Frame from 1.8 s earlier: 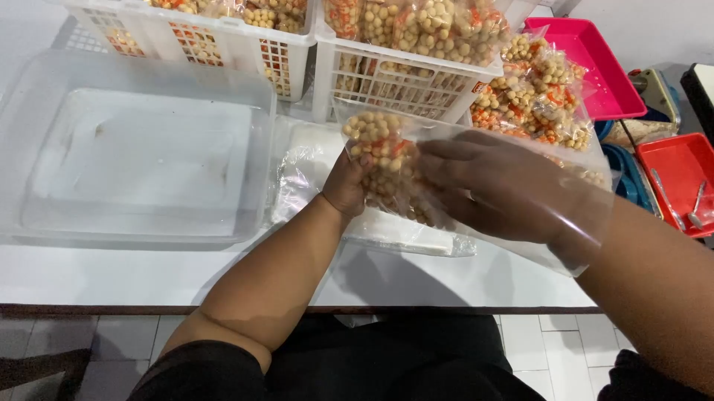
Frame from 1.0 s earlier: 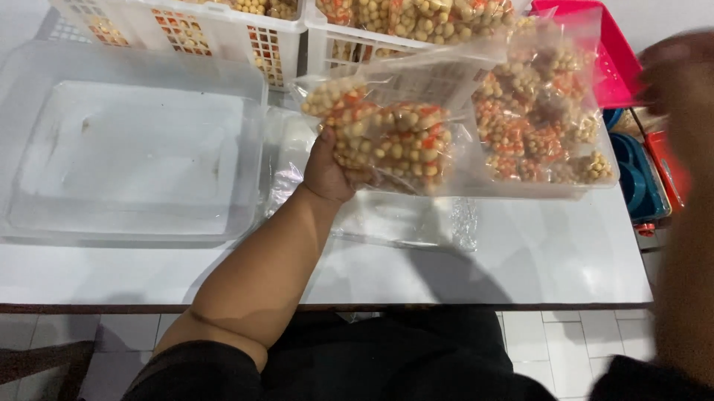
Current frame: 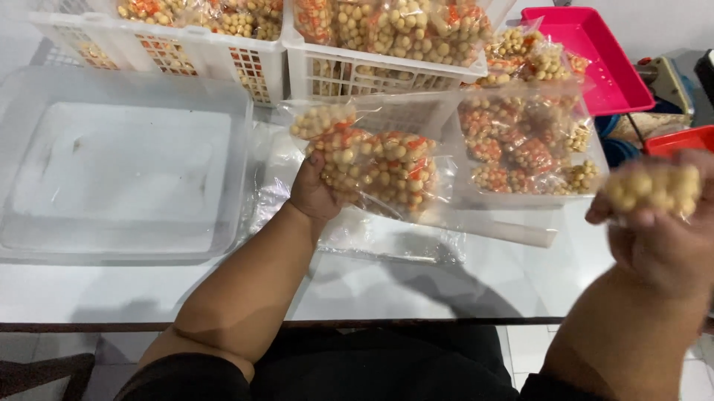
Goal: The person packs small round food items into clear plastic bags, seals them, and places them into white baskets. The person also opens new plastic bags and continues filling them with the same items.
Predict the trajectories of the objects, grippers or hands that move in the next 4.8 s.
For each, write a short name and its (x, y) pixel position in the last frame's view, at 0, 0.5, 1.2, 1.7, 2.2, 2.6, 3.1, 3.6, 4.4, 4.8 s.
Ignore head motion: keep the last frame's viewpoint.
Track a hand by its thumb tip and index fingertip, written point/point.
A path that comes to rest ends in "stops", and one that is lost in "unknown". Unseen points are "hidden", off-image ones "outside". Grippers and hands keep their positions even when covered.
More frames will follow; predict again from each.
large clear plastic bag: (418, 158) (430, 201) (416, 209) (418, 196) (406, 176) (416, 168) (421, 159) (421, 156) (433, 203) (436, 211)
small packet of round snacks: (404, 169) (412, 202) hidden hidden hidden hidden hidden hidden hidden hidden
small packet of round snacks: (653, 187) (491, 191) (394, 187) (393, 174) (370, 156) (364, 143) (376, 143) (380, 142) hidden hidden
small packet of round snacks: hidden hidden hidden hidden hidden hidden (562, 147) (607, 181) (461, 157) (410, 173)
left hand: (322, 158)/(350, 131) (338, 176)/(366, 142) (335, 182)/(361, 140) (316, 174)/(347, 138) (294, 152)/(331, 131) (295, 150)/(334, 129) (302, 154)/(349, 126) (306, 156)/(351, 138) (335, 174)/(360, 151) (369, 183)/(383, 153)
right hand: (636, 209)/(659, 179) (501, 218)/(499, 180) (418, 215)/(409, 168) (526, 217)/(482, 193) (477, 173)/(485, 151) (474, 181)/(486, 160) (583, 140)/(576, 136) (599, 202)/(605, 152) (483, 171)/(486, 151) (447, 198)/(445, 163)

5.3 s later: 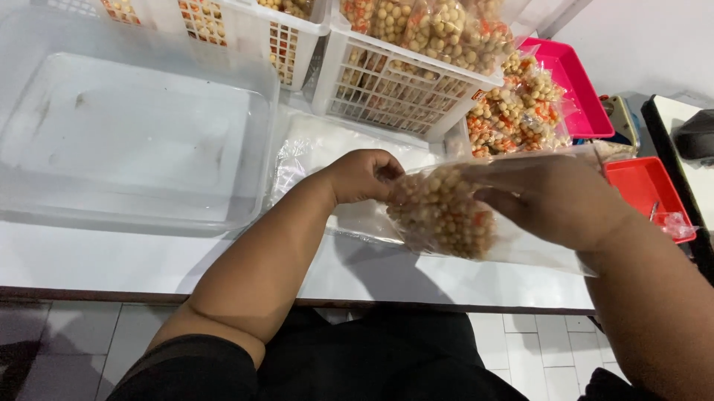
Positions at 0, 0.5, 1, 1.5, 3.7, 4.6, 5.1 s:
large clear plastic bag: (480, 209) (461, 215) (465, 217) (462, 214) (461, 161) (437, 183) (445, 184)
left hand: (404, 197)/(404, 180) (411, 233)/(422, 192) (412, 242)/(424, 187) (408, 232)/(422, 189) (412, 203)/(407, 142) (428, 201)/(412, 143) (412, 227)/(424, 139)
right hand: (484, 198)/(464, 171) (450, 215)/(414, 179) (442, 200)/(442, 201) (467, 197)/(464, 210) (605, 137)/(606, 126) (394, 207)/(464, 148) (409, 196)/(474, 143)

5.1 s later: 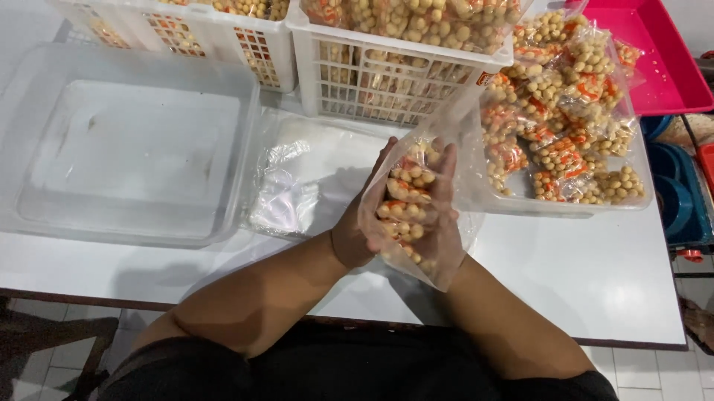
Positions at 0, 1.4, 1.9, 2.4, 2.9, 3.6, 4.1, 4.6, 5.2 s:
large clear plastic bag: (417, 198) (438, 202) (446, 202) (440, 201) (415, 203) (438, 218) (404, 194) (417, 153) (444, 161)
left hand: (368, 253)/(397, 144) (406, 287)/(412, 146) (432, 304)/(409, 173) (432, 273)/(391, 178) (418, 271)/(388, 174) (350, 207)/(445, 208) (388, 221)/(419, 241) (368, 213)/(390, 127) (403, 225)/(388, 149)
right hand: (376, 213)/(455, 147) (446, 222)/(493, 157) (508, 232)/(538, 163) (432, 321)/(466, 221) (403, 241)/(416, 236) (474, 311)/(470, 264) (465, 222)/(475, 160) (440, 199)/(463, 167) (452, 182)/(465, 134)

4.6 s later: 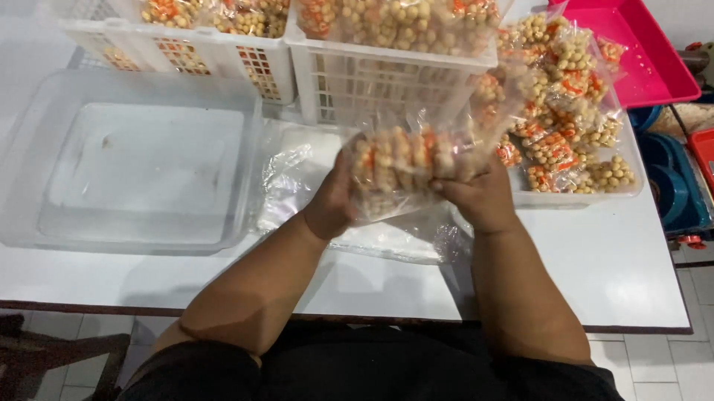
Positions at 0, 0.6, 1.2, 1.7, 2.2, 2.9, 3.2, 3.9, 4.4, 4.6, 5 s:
large clear plastic bag: (413, 150) (438, 156) (420, 173) (410, 163) (396, 152) (394, 176) (377, 175) (395, 201) (396, 210) (396, 209) (389, 212)
small packet of round snacks: hidden hidden hidden (502, 176) (491, 165) (511, 147) (566, 189) (495, 247) (594, 233) (475, 249) (411, 218)
left hand: (369, 205)/(385, 127) (403, 220)/(385, 148) (395, 220)/(384, 156) (392, 197)/(367, 153) (385, 178)/(357, 145) (343, 205)/(332, 146) (326, 218)/(321, 155) (345, 230)/(343, 176) (343, 230)/(336, 174) (343, 230)/(336, 174) (344, 229)/(342, 176)
right hand: (438, 194)/(458, 163) (447, 175)/(457, 130) (431, 195)/(459, 151) (557, 143)/(538, 129) (482, 181)/(498, 164) (516, 156)/(531, 128) (569, 197)/(626, 153) (498, 272)/(509, 219) (607, 247)/(583, 219) (479, 265)/(462, 235) (431, 246)/(411, 231)

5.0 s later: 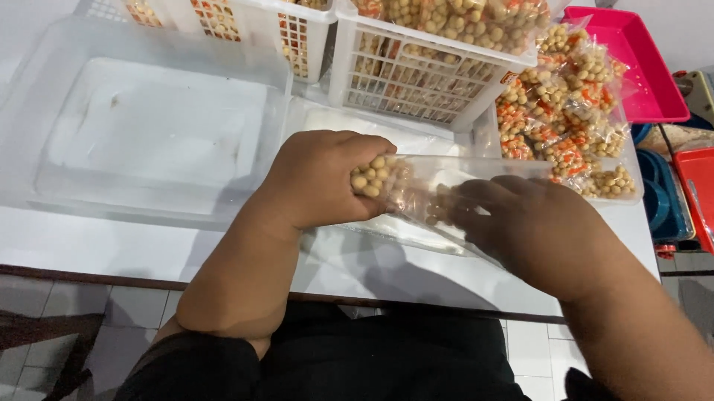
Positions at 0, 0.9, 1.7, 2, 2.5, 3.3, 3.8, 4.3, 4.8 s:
large clear plastic bag: (435, 195) (432, 164) (430, 154) (431, 157) (428, 160) (430, 178) (426, 178) (420, 160) (422, 161)
small packet of round snacks: (448, 204) (458, 184) (458, 176) (456, 176) (453, 192) hidden hidden hidden hidden
small packet of round snacks: hidden (556, 154) (551, 139) (587, 152) (464, 165) (441, 178) (437, 189) (435, 171) (435, 173)
small packet of round snacks: hidden hidden hidden hidden hidden hidden hidden (559, 149) (574, 140)
left hand: (387, 209)/(391, 155) (389, 175)/(378, 120) (390, 165)/(371, 111) (390, 167)/(369, 114) (392, 171)/(379, 120) (377, 160)/(382, 135) (367, 160)/(368, 135) (358, 136)/(355, 114) (364, 140)/(358, 117)
right hand: (469, 231)/(451, 215) (548, 166)/(560, 157) (539, 150)/(552, 151) (573, 176)/(578, 146) (468, 186)/(449, 170) (474, 238)/(438, 190) (549, 151)/(559, 149) (518, 173)/(563, 148) (574, 144)/(575, 156)

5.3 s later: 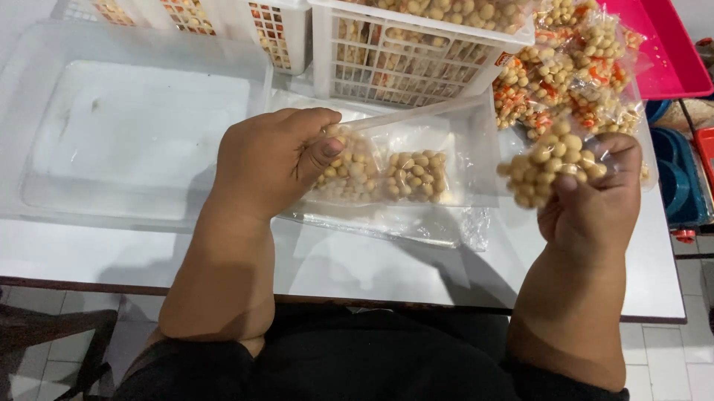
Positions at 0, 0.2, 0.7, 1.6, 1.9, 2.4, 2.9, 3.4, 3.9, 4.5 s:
large clear plastic bag: (402, 162) (399, 165) (397, 166) (407, 183) (408, 184) (399, 159) (401, 161) (404, 162) (400, 169) (404, 172)
small packet of round snacks: (551, 163) (503, 166) (455, 157) (405, 181) (405, 181) (415, 164) (416, 164) (417, 166) (415, 168) hidden
small packet of round snacks: (533, 162) (533, 162) (533, 162) (533, 162) (533, 162) (533, 162) (519, 161) (556, 130) (469, 166) (375, 153)
left hand: (335, 145)/(336, 116) (338, 147)/(339, 126) (345, 150)/(342, 137) (353, 156)/(352, 151) (351, 156)/(358, 139) (337, 143)/(340, 114) (338, 143)/(337, 117) (341, 145)/(340, 119) (340, 147)/(340, 131) (345, 148)/(347, 142)
right hand: (557, 173)/(599, 150) (520, 174)/(552, 129) (468, 177)/(482, 148) (422, 213)/(404, 182) (425, 205)/(408, 188) (508, 165)/(526, 159) (509, 163)/(513, 161) (559, 136)/(579, 123) (486, 185)/(506, 176) (422, 185)/(423, 152)

